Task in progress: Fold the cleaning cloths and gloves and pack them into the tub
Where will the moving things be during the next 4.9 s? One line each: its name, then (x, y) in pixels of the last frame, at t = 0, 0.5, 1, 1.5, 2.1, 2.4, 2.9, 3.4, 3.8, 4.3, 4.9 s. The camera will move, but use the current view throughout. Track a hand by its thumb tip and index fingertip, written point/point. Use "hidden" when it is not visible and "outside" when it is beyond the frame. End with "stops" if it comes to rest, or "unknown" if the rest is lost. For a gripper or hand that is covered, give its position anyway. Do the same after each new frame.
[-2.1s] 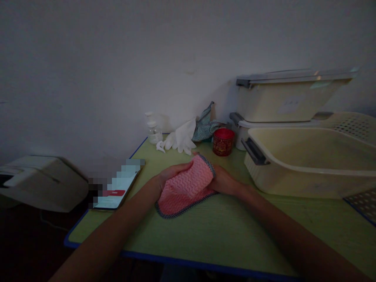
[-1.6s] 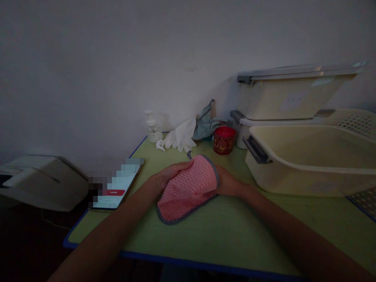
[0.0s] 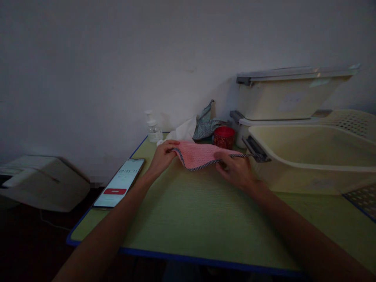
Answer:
pink cleaning cloth with checked trim: (201, 154) (193, 166) (197, 194) (201, 194) (200, 200) (203, 202) (207, 197) stops
left hand: (178, 152)/(182, 152) (164, 169)/(177, 170) (189, 159)/(194, 156) (196, 172)/(195, 159) (197, 185)/(194, 168) (203, 172)/(204, 158) (201, 175)/(198, 160) (187, 176)/(182, 162) (203, 195)/(206, 175) (188, 213)/(194, 185) (189, 185)/(195, 167)
right hand: (216, 161)/(212, 158) (217, 179)/(219, 184) (209, 162)/(199, 160) (200, 174)/(201, 161) (206, 188)/(205, 169) (205, 163)/(203, 149) (203, 172)/(206, 160) (212, 174)/(217, 161) (201, 200)/(201, 175) (222, 219)/(214, 187) (218, 184)/(207, 169)

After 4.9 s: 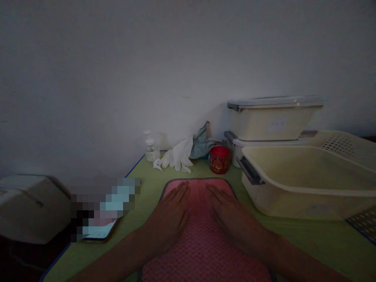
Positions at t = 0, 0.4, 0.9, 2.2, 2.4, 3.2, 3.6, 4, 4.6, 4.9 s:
pink cleaning cloth with checked trim: (201, 227) (201, 227) (201, 227) (201, 227) (201, 227) (197, 217) (197, 211) stops
left hand: (184, 211)/(191, 190) (188, 196)/(187, 183) (174, 200)/(175, 183) unknown
right hand: (215, 210)/(203, 192) (199, 198)/(200, 183) (215, 199)/(213, 184) unknown

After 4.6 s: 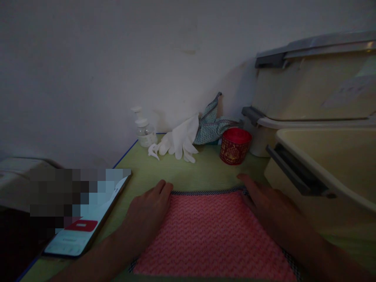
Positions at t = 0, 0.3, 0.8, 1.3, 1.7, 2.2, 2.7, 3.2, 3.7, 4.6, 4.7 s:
left hand: (164, 196)/(169, 197) (163, 192)/(168, 194) (160, 193)/(169, 198) (160, 191)/(167, 193) (164, 199)/(171, 187) (164, 202)/(168, 202) (166, 201)/(168, 202) (170, 195)/(164, 201) (171, 196)/(163, 195) (168, 189)/(170, 182) (167, 190)/(170, 184)
right hand: (255, 194)/(238, 180) (260, 195)/(241, 185) (261, 197)/(242, 190) (259, 196)/(242, 189) (260, 197)/(243, 190) (260, 195)/(242, 188) (264, 196)/(243, 186) (265, 196)/(245, 188) (264, 198)/(242, 183) (269, 196)/(242, 183) (262, 200)/(237, 187)

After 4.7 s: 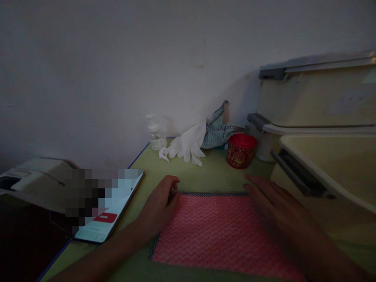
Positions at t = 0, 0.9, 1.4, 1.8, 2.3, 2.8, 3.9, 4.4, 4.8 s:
pink cleaning cloth with checked trim: (217, 233) (217, 233) (217, 233) (217, 233) (217, 233) (217, 233) (226, 236) outside (207, 269)
left hand: (177, 190)/(180, 185) (201, 253)/(205, 202) (203, 262)/(207, 203) (204, 255)/(209, 201) (201, 257)/(206, 202) (201, 252)/(206, 203) (155, 237)/(170, 231) (139, 210)/(145, 199) (179, 245)/(190, 215)
right hand: (267, 202)/(243, 189) (225, 235)/(218, 200) (227, 239)/(223, 198) (167, 228)/(184, 186) (208, 230)/(213, 192) (242, 233)/(240, 196) (328, 259)/(293, 239) (337, 244)/(298, 227) (241, 251)/(214, 218)

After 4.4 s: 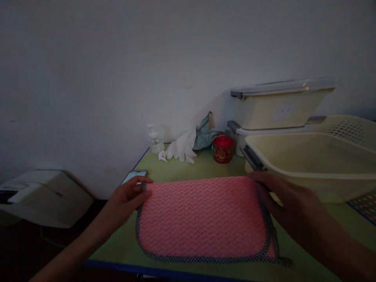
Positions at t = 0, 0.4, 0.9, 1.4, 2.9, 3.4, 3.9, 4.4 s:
pink cleaning cloth with checked trim: (203, 219) (197, 223) (201, 201) (198, 196) (204, 189) stops
left hand: (150, 190)/(152, 185) (178, 214)/(185, 195) (194, 211)/(197, 185) (187, 189)/(184, 173) (201, 208)/(197, 215) (201, 206)/(204, 210) (199, 209)/(200, 182) (196, 206)/(199, 179)
right hand: (257, 187)/(244, 185) (219, 212)/(202, 196) (205, 209)/(201, 185) (210, 207)/(203, 185) (226, 217)/(227, 223) (210, 203)/(206, 207) (210, 206)/(205, 183) (210, 203)/(206, 180)

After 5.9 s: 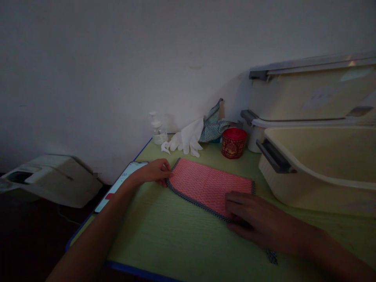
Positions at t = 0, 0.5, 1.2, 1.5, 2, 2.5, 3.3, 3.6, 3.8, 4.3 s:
pink cleaning cloth with checked trim: (210, 188) (210, 188) (211, 187) (208, 185) (197, 185) (209, 186) stops
left hand: (176, 174)/(170, 172) (175, 175)/(168, 176) (171, 178)/(168, 174) (171, 166)/(170, 158) (169, 152)/(170, 149) (209, 205)/(217, 209) (209, 213)/(220, 216) (211, 213)/(221, 215) (212, 215)/(221, 218) (210, 210)/(218, 218)
right hand: (230, 222)/(236, 226) (232, 221)/(235, 226) (237, 222)/(239, 230) (235, 227)/(231, 230) (227, 235)/(210, 226) (221, 239)/(209, 227) (223, 243)/(216, 235) (224, 236)/(220, 236) (225, 237)/(221, 238) (236, 209)/(228, 214)

